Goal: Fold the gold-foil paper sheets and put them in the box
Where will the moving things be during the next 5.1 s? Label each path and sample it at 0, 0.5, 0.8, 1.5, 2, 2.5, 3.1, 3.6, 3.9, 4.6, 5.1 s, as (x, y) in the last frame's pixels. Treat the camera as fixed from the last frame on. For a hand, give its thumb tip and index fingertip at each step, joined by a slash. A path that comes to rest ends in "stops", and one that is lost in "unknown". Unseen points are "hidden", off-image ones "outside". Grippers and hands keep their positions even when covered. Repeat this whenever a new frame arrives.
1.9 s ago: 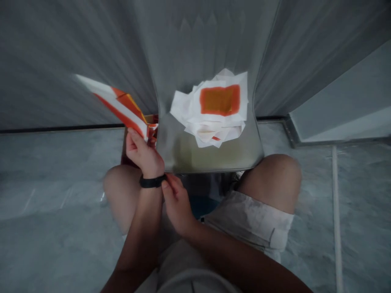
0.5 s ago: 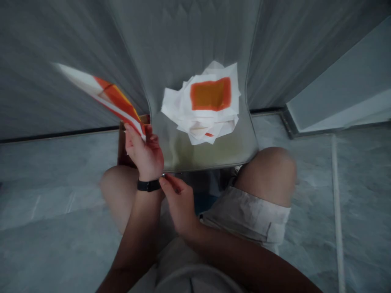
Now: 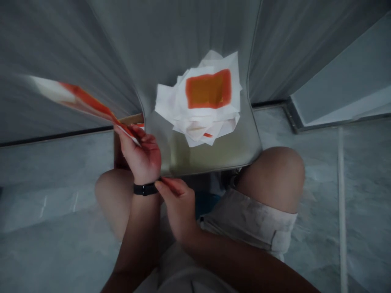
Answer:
folded gold-foil paper ingot: (82, 99) (86, 101) (80, 104) (105, 101) (155, 80) (166, 70) (162, 75) (154, 68) (84, 59) (73, 62) (105, 59)
left hand: (115, 126)/(123, 122) (118, 124)/(128, 124) (119, 127)/(130, 129) (128, 124)/(142, 129) (158, 95)/(162, 96) (163, 93)/(170, 94) (155, 96)/(164, 97) (148, 93)/(158, 95) (110, 92)/(117, 86) (102, 95)/(107, 94) (116, 88)/(127, 94)
right hand: (156, 182)/(158, 179) (158, 181)/(156, 179) (155, 185)/(164, 181) (152, 179)/(160, 183) (157, 144)/(162, 150) (152, 142)/(159, 149) (146, 151)/(152, 154) (146, 155)/(153, 154) (133, 160)/(142, 159) (125, 160)/(139, 163) (134, 156)/(144, 162)

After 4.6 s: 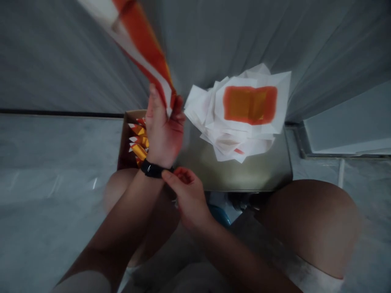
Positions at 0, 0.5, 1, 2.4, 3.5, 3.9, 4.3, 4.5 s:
folded gold-foil paper ingot: (137, 41) (179, 47) (207, 82) (202, 155) (232, 154) (232, 162) (237, 174) (232, 171)
left hand: (153, 88)/(161, 88) (177, 84)/(184, 93) (199, 103)/(201, 109) (185, 151)/(188, 142) (230, 133)/(225, 142) (236, 144)/(227, 150) (240, 155)/(232, 158) (233, 154)/(226, 155)
right hand: (164, 171)/(173, 174) (174, 166)/(180, 174) (211, 162)/(211, 162) (224, 160)/(219, 158) (238, 141)/(224, 137) (232, 154)/(225, 144) (236, 166)/(229, 153) (232, 164)/(224, 153)

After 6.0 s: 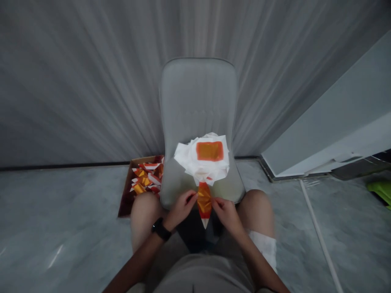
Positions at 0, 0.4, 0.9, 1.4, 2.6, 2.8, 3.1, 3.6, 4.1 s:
folded gold-foil paper ingot: (204, 201) (206, 216) (208, 225) (205, 215) (139, 169) (141, 168) (144, 165) hidden hidden
white paper sheet with gold-foil patch: (210, 151) (210, 151) (210, 151) (210, 151) (210, 151) (210, 151) (210, 151) (211, 151) (188, 189)
left hand: (199, 194)/(199, 200) (201, 207)/(200, 214) (201, 207)/(198, 214) (197, 204)/(195, 211) (141, 175)/(140, 180) (145, 173)/(144, 179) (155, 170)/(154, 175) (177, 210)/(175, 218) (173, 199)/(159, 181)
right hand: (212, 199)/(212, 210) (212, 209)/(208, 211) (213, 210)/(212, 220) (210, 200)/(214, 214) (217, 218)/(218, 220) (221, 215)/(221, 218) (223, 200)/(221, 203) (224, 150)/(222, 149) (194, 210)/(192, 209)

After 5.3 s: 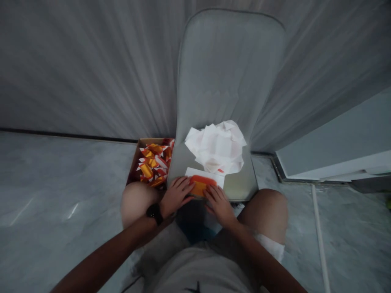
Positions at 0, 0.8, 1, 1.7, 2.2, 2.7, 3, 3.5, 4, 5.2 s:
left hand: (192, 195)/(196, 184) (196, 182)/(201, 175) (198, 188)/(202, 175) (193, 182)/(194, 178) (190, 189)/(192, 187) (193, 181)/(196, 177) (194, 182)/(198, 177) (192, 186)/(199, 182) (194, 194)/(200, 183) (195, 180)/(199, 179)
right hand: (207, 199)/(203, 189) (217, 177)/(214, 171) (212, 182)/(211, 174) (217, 187)/(214, 183) (218, 194)/(212, 187) (215, 195)/(212, 193) (213, 195)/(210, 193) (214, 187)/(211, 181) (208, 186)/(207, 178) (210, 172)/(198, 180)

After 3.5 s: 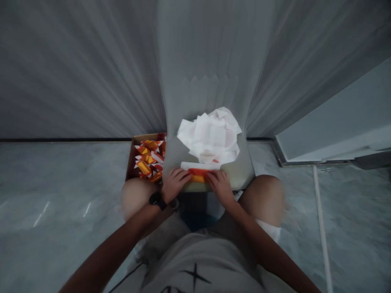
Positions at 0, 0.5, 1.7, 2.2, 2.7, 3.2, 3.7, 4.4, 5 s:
white paper sheet with gold-foil patch: (199, 173) (198, 173) (199, 181) (191, 180) (193, 179) (186, 180) (192, 179) (186, 181) (188, 182)
left hand: (187, 179)/(193, 175) (189, 187)/(194, 176) (187, 174)/(193, 172) (181, 173)/(176, 160) (195, 183)/(194, 169) (185, 175)/(188, 164) (189, 167)/(185, 160) (186, 164)/(184, 153) (190, 173)/(193, 161)
right hand: (209, 178)/(206, 173) (202, 178)/(201, 170) (201, 164)/(191, 174) (190, 179)/(188, 179) (199, 172)/(200, 165) (189, 175)/(188, 169) (203, 176)/(204, 168) (186, 185)/(186, 173) (190, 202)/(193, 182)

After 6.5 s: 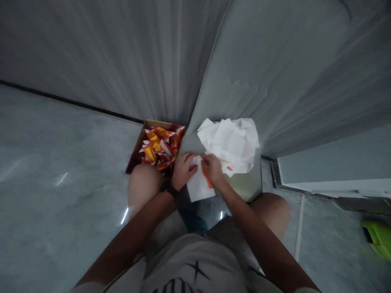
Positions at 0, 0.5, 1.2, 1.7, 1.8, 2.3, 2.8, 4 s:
white paper sheet with gold-foil patch: (200, 179) (198, 182) (206, 182) (195, 159) (194, 163) stops
left hand: (196, 165)/(197, 155) (196, 163)/(198, 160) (200, 166)/(199, 163) (185, 171)/(184, 172) (187, 173)/(184, 174) (186, 174)/(184, 175) (183, 174)/(182, 176) (187, 193)/(189, 177)
right hand: (203, 161)/(199, 159) (200, 168)/(196, 166) (199, 167)/(199, 168) (199, 184)/(192, 172) (202, 184)/(195, 177) (199, 179)/(193, 175) (193, 186)/(189, 184) (188, 185)/(186, 177)

